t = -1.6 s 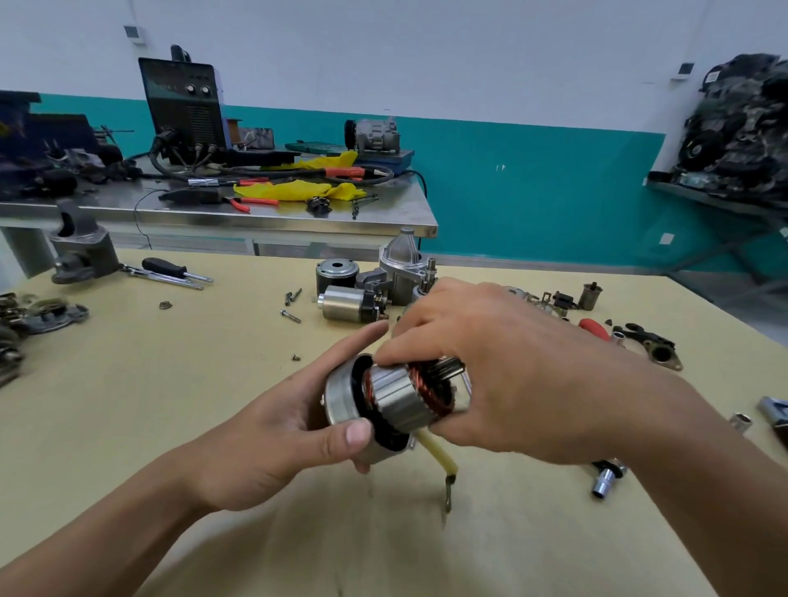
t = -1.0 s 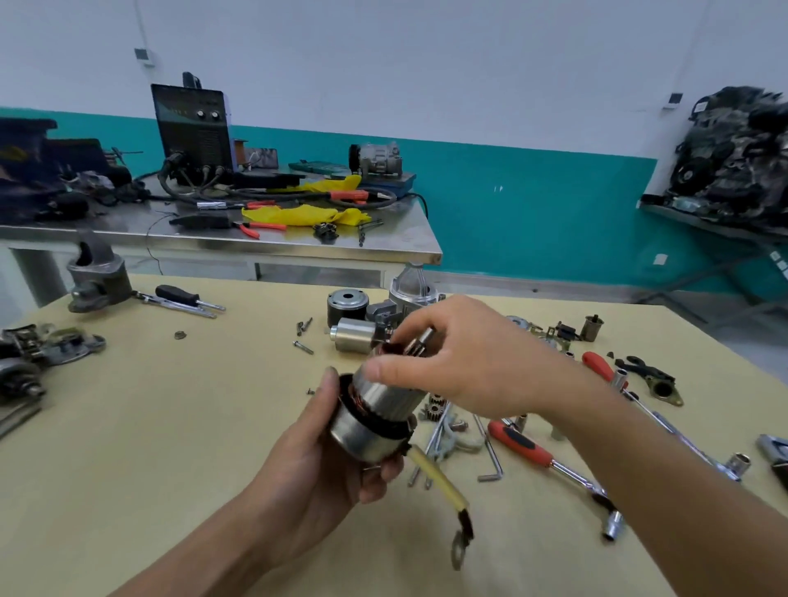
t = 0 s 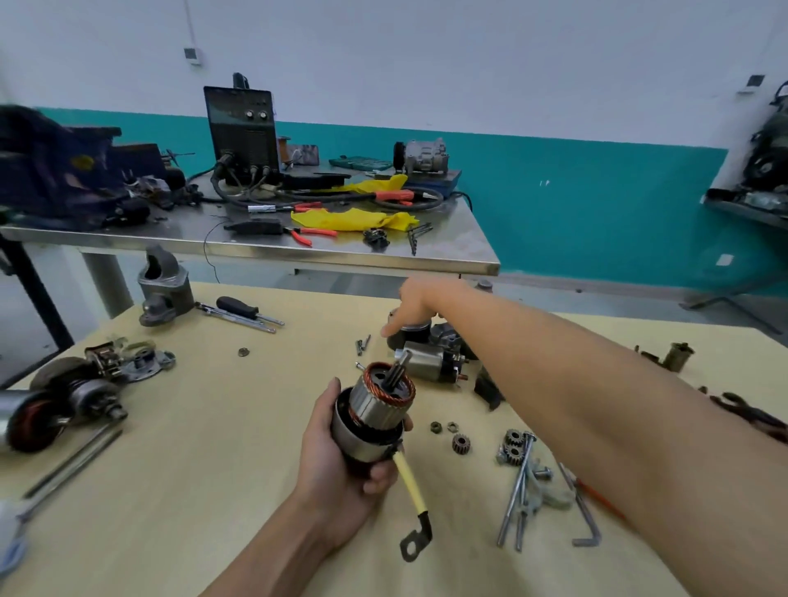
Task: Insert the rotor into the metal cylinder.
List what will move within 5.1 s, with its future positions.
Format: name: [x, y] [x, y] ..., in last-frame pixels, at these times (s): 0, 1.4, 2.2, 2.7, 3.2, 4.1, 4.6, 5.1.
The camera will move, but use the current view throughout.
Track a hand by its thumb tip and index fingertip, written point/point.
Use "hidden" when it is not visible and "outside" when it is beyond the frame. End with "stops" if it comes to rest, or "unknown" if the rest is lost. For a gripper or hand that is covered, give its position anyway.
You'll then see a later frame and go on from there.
copper-wound rotor with end cap and yellow cable: [373, 412] [473, 484] [469, 534] [473, 511] [463, 522] [465, 539] [464, 526] [454, 509]
black metal cylinder with white label: [410, 330] [551, 403] [495, 492] [499, 475] [491, 486] [494, 505] [493, 497] [483, 486]
left hand: [348, 379]/[404, 400] [409, 424]/[472, 468] [433, 437]/[498, 503] [440, 428]/[505, 511] [427, 430]/[456, 530] [443, 439]/[450, 539] [436, 431]/[489, 496] [460, 457]/[474, 447]
right hand: [379, 337]/[407, 314] [571, 406]/[538, 341] [517, 511]/[470, 419] [493, 492]/[468, 414] [487, 441]/[476, 407] [484, 469]/[466, 422] [469, 452]/[473, 422] [497, 405]/[507, 459]

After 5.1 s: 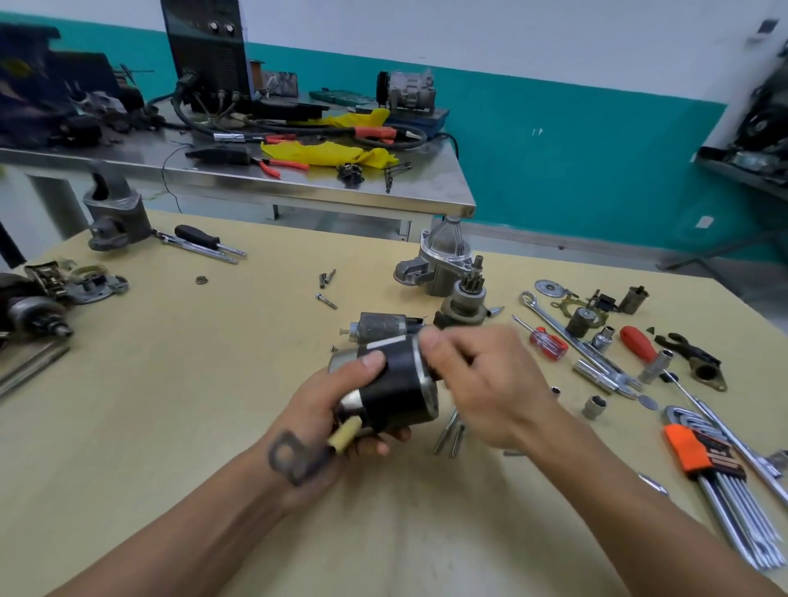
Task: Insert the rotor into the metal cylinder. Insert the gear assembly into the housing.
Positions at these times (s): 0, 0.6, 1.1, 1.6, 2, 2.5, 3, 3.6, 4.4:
copper-wound rotor with end cap and yellow cable: [355, 389] [324, 354] [251, 306] [254, 317] [261, 316] [249, 330] stops
black metal cylinder with white label: [399, 380] [372, 361] [285, 302] [279, 306] stops
whitish plastic fork lever: [483, 412] [483, 412] [483, 412] [483, 412] [483, 412] [483, 412] [483, 412] [480, 416] [540, 311]
left hand: [392, 366]/[413, 362] [366, 388]/[324, 303] [293, 304]/[256, 278] [294, 317]/[246, 287] [298, 301]/[257, 274] [318, 277]/[284, 277] [322, 277]/[279, 279] [430, 281]/[418, 252] [486, 274]/[481, 281]
right hand: [433, 319]/[445, 375] [466, 303]/[481, 366] [459, 302]/[472, 356] [469, 316]/[487, 361] [503, 304]/[528, 350] [515, 295]/[537, 331] [485, 307]/[503, 329] [478, 436]/[455, 419] [566, 291]/[566, 302]

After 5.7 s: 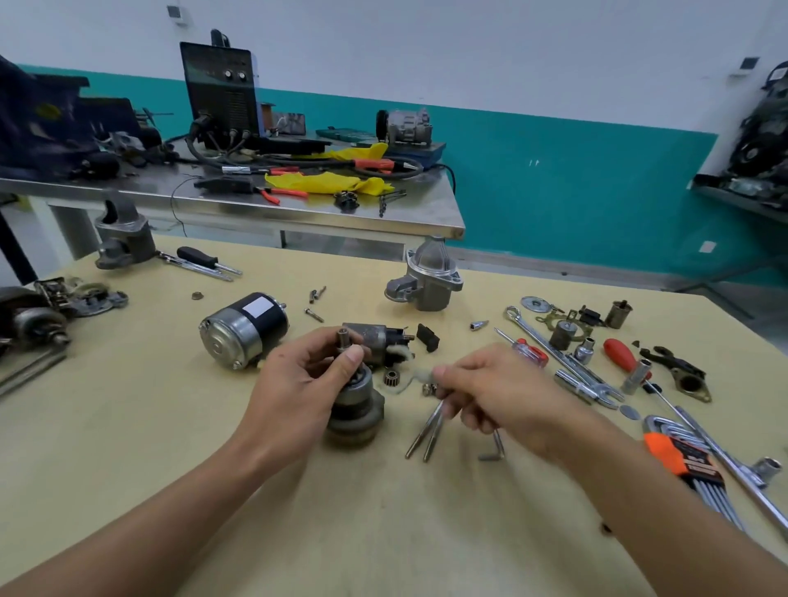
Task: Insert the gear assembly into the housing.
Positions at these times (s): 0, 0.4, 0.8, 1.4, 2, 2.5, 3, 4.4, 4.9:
drive gear assembly with pinion and ring gear: [353, 400] [345, 393] [360, 415] [358, 412] [359, 405] [360, 397] [326, 375] [383, 425] [412, 412]
whitish plastic fork lever: [414, 378] [387, 396] [387, 412] [394, 421] [397, 422] [397, 403] [369, 340] [423, 422] [459, 416]
cast aluminium starter nose housing: [428, 276] [428, 276] [428, 276] [428, 276] [431, 278] [530, 255] [510, 382] [483, 404] [486, 403]
left hand: [358, 347]/[369, 344] [339, 334]/[354, 335] [385, 357]/[388, 351] [375, 439]/[377, 393] [375, 431]/[377, 378] [382, 415]/[381, 356] [333, 343]/[357, 358] [376, 388]/[387, 396] [413, 358]/[411, 400]
right hand: [431, 369]/[437, 399] [416, 391]/[412, 387] [396, 415]/[396, 412] [436, 293]/[446, 283] [413, 283]/[431, 238] [551, 240]/[495, 253] [551, 332]/[467, 332] [523, 361]/[509, 353] [520, 368]/[497, 358]

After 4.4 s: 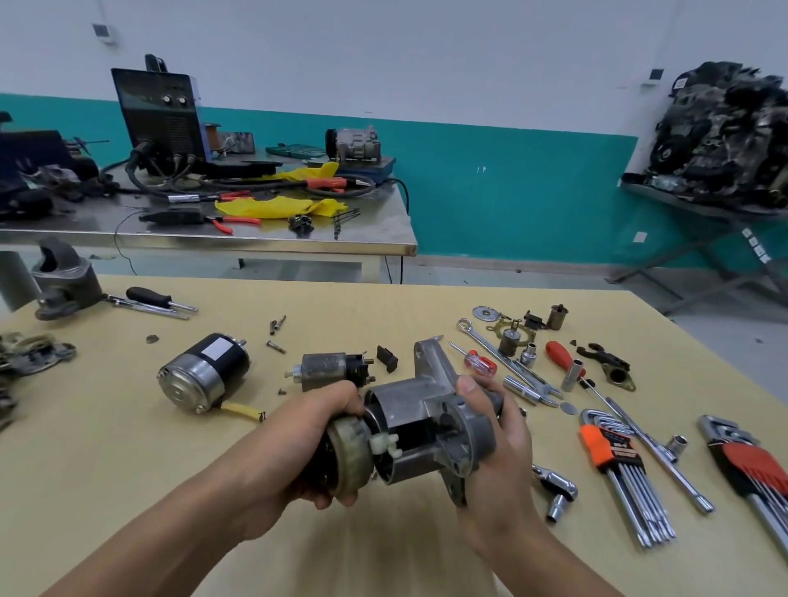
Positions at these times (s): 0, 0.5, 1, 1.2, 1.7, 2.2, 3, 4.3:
drive gear assembly with pinion and ring gear: [347, 453] [371, 440] [417, 408] [385, 412] [349, 436] [340, 445] [333, 448] [342, 462]
whitish plastic fork lever: [385, 444] [415, 437] [489, 415] [456, 413] hidden hidden hidden hidden
cast aluminium starter nose housing: [433, 425] [436, 424] [458, 442] [425, 441] [364, 480] [342, 492] [334, 496] [370, 505]
left hand: [339, 418]/[348, 426] [367, 392]/[370, 427] [451, 463]/[411, 327] [434, 472]/[396, 345] [387, 474]/[358, 379] [370, 493]/[358, 370] [365, 495]/[365, 370] [337, 518]/[360, 430]
right hand: [460, 386]/[454, 375] [459, 394]/[443, 381] [476, 386]/[457, 367] [421, 397]/[371, 397] [357, 439]/[336, 409] [361, 480]/[347, 465] [352, 467]/[368, 466] [357, 497]/[308, 443]

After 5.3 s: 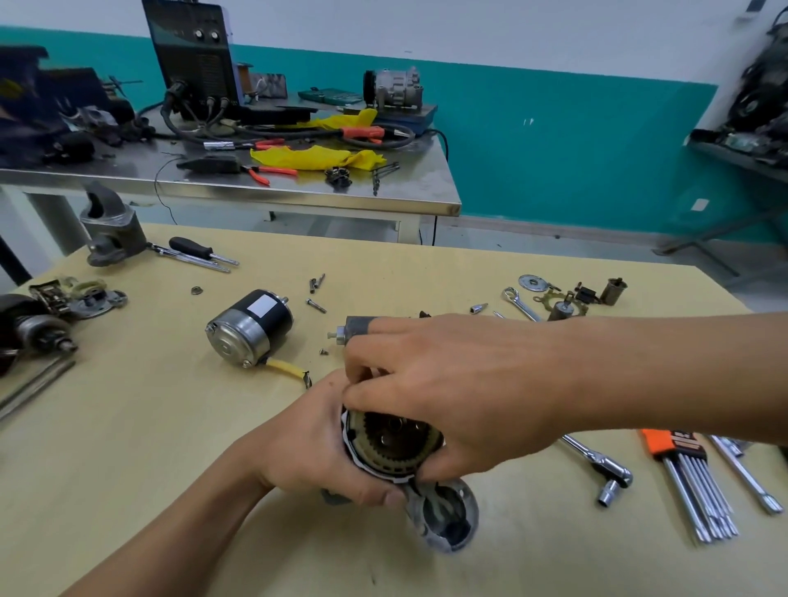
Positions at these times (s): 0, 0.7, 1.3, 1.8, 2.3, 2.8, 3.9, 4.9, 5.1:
drive gear assembly with pinion and ring gear: [393, 434] [395, 434] [411, 434] [403, 440] [386, 433] [367, 390] [366, 372] [383, 379] [386, 382]
whitish plastic fork lever: [437, 506] [439, 518] [448, 524] [437, 514] [429, 516] [431, 463] hidden hidden hidden
cast aluminium starter nose housing: [412, 476] [416, 482] [426, 490] [418, 487] [406, 476] [388, 435] [380, 409] [388, 419] [388, 423]
left hand: [398, 487]/[413, 405] [404, 484]/[425, 404] [412, 488]/[442, 389] [410, 486]/[434, 410] [401, 487]/[433, 383] [398, 433]/[411, 357] [407, 410]/[375, 330] [362, 361]/[406, 339] [369, 374]/[401, 341]
right hand: [399, 467]/[359, 408] [400, 480]/[364, 429] [423, 504]/[369, 426] [422, 481]/[363, 438] [408, 457]/[344, 391] [394, 384]/[369, 378] [393, 370]/[384, 357] [387, 367]/[385, 356] [391, 379]/[385, 358]

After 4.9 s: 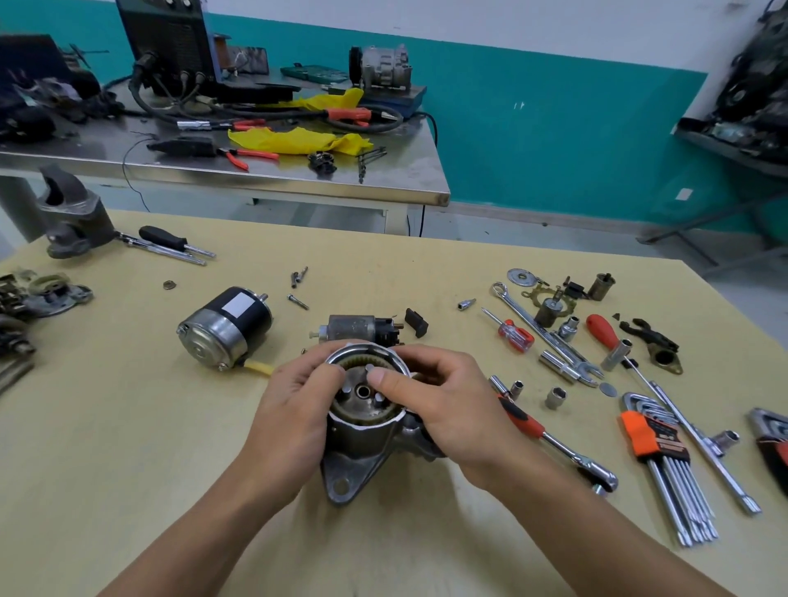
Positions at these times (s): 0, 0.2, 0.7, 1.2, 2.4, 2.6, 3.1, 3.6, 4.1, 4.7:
drive gear assembly with pinion and ring gear: [366, 389] [368, 391] [367, 389] [344, 385] [327, 373] [332, 380] [330, 371] [310, 355] [307, 357] [316, 375]
whitish plastic fork lever: hidden hidden hidden [418, 421] hidden hidden hidden [380, 374] [375, 384] [387, 426]
cast aluminium starter nose housing: [371, 431] [371, 435] [369, 433] [360, 423] [338, 410] [341, 418] [346, 406] [331, 385] [327, 390] [333, 412]
small planet gear: hidden hidden hidden hidden [330, 357] [329, 357] [347, 323] [437, 347] [437, 347] hidden
black rubber seal block: [416, 322] [416, 322] [416, 322] [416, 322] [416, 322] [416, 322] [416, 322] [416, 322] [406, 285] [365, 391]
left hand: [343, 370]/[390, 348] [351, 383]/[385, 349] [356, 376]/[387, 350] [383, 435]/[374, 354] [375, 409]/[351, 332] [382, 412]/[358, 339] [377, 410]/[352, 337] [355, 397]/[329, 324] [345, 406]/[322, 300] [343, 420]/[339, 327]
right hand: [370, 375]/[368, 362] [375, 388]/[368, 365] [362, 392]/[362, 375] [361, 341]/[370, 360] [338, 364]/[336, 355] [332, 370]/[332, 364] [358, 326]/[354, 322] [440, 321]/[432, 312] [392, 283]/[391, 254] [374, 377]/[354, 369]

